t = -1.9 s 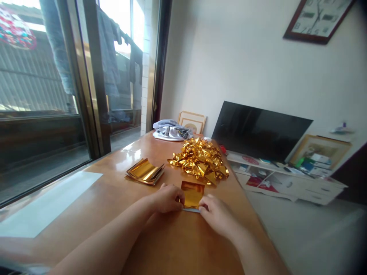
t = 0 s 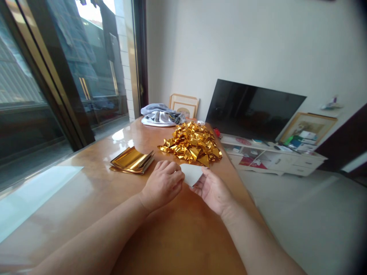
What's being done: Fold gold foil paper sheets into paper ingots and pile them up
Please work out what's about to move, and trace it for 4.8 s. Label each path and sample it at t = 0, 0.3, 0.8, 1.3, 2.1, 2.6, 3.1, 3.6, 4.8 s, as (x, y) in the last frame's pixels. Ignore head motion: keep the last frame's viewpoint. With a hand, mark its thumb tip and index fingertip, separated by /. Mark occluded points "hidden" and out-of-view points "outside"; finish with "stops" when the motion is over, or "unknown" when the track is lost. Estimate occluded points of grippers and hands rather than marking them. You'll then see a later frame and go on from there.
gold foil paper sheet with white back: (191, 174) (189, 180) (184, 179) stops
left hand: (181, 181)/(182, 181) (181, 190)/(181, 190) (182, 195)/(183, 195) (173, 193)/(173, 197) (173, 187)/(174, 189) (172, 187)/(174, 189) (171, 187)/(174, 188) (171, 188)/(175, 188) (172, 190)/(176, 191)
right hand: (203, 168)/(192, 169) (202, 171)/(205, 164) (193, 195)/(190, 195) (193, 193)/(191, 196) (193, 186)/(194, 189) (193, 187)/(193, 189) (194, 188)/(195, 189) (194, 188)/(194, 187) (194, 187)/(193, 185)

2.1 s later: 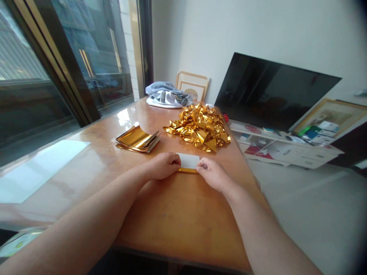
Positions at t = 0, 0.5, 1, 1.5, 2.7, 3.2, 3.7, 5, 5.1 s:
right hand: (198, 168)/(199, 171) (198, 169)/(198, 171) (198, 169)/(199, 170) (199, 169)/(199, 169) (199, 169)/(198, 167) (198, 169)/(197, 170) (194, 168)/(192, 168) (198, 177)/(193, 176) (198, 177)/(193, 176)

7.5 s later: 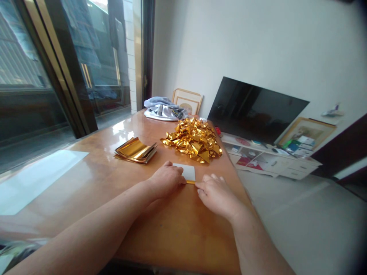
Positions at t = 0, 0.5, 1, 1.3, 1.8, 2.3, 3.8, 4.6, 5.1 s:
left hand: (181, 184)/(181, 187) (182, 185)/(184, 187) (181, 185)/(183, 187) (181, 186)/(186, 187) (173, 183)/(172, 187) (164, 183)/(168, 185) (174, 180)/(178, 183) (171, 178)/(175, 181) (173, 177)/(173, 181)
right hand: (201, 188)/(199, 190) (199, 192)/(190, 191) (194, 190)/(186, 183) (192, 193)/(187, 180) (192, 194)/(187, 184) (194, 194)/(186, 182) (185, 186)/(187, 173) (190, 193)/(191, 180) (190, 191)/(189, 181)

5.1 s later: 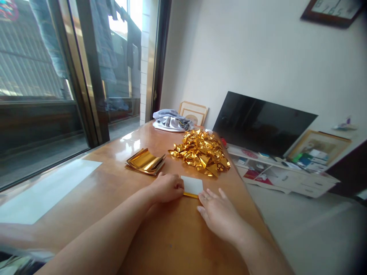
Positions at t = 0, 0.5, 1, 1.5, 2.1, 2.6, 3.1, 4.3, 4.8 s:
gold foil paper sheet with white back: (192, 186) (192, 187) (192, 187) (191, 186) (196, 191) (205, 179) (206, 179) (196, 189) (196, 199)
left hand: (182, 191)/(182, 194) (178, 193)/(181, 192) (177, 191)/(180, 192) (177, 191)/(181, 193) (180, 191)/(184, 193) (187, 183)/(185, 180) (190, 187)/(187, 181) (184, 181)/(187, 180) (182, 186)/(188, 187)
right hand: (200, 207)/(198, 196) (202, 201)/(199, 203) (204, 186)/(203, 175) (201, 188)/(198, 178) (204, 187)/(204, 178) (209, 184)/(209, 181) (204, 187)/(199, 182) (208, 182)/(203, 180) (206, 196)/(206, 188)

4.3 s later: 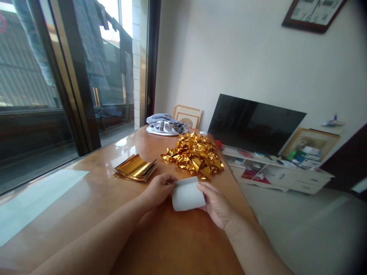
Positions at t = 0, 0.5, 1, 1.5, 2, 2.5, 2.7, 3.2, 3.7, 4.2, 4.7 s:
gold foil paper sheet with white back: (188, 194) (188, 204) (186, 209) (186, 211) (188, 210) (187, 207) (187, 204) (190, 200) (191, 199) (188, 201) (186, 202)
left hand: (175, 187)/(179, 185) (174, 192)/(181, 193) (177, 195)/(181, 197) (176, 201)/(179, 207) (183, 220)/(179, 209) (186, 226)/(179, 209) (186, 216)/(179, 210) (185, 202)/(180, 207) (183, 195)/(184, 193) (180, 198)/(187, 187) (177, 197)/(182, 194)
right hand: (199, 186)/(195, 185) (199, 201)/(199, 192) (199, 202)/(198, 197) (198, 204)/(194, 207) (203, 228)/(202, 217) (202, 220)/(202, 216) (202, 217)/(202, 215) (202, 210)/(201, 209) (199, 202)/(207, 211) (200, 200)/(202, 204) (193, 215)/(193, 212)

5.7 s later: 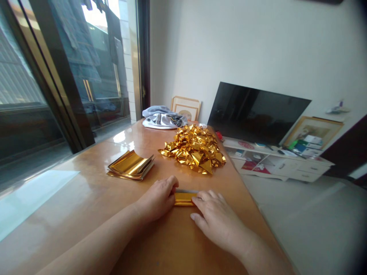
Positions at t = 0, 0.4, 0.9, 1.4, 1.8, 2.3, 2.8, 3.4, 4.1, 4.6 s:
left hand: (171, 196)/(176, 191) (171, 195)/(176, 194) (172, 196)/(174, 199) (171, 195)/(174, 198) (178, 199)/(180, 203) (178, 201)/(178, 207) (178, 202)/(180, 207) (179, 201)/(181, 207) (178, 201)/(184, 203) (183, 202)/(182, 202)
right hand: (194, 216)/(192, 205) (194, 215)/(190, 202) (194, 215)/(191, 201) (194, 214)/(191, 201) (195, 215)/(192, 203) (196, 214)/(193, 203) (201, 213)/(198, 207) (202, 212)/(202, 209) (187, 225)/(184, 201) (183, 241)/(184, 201)

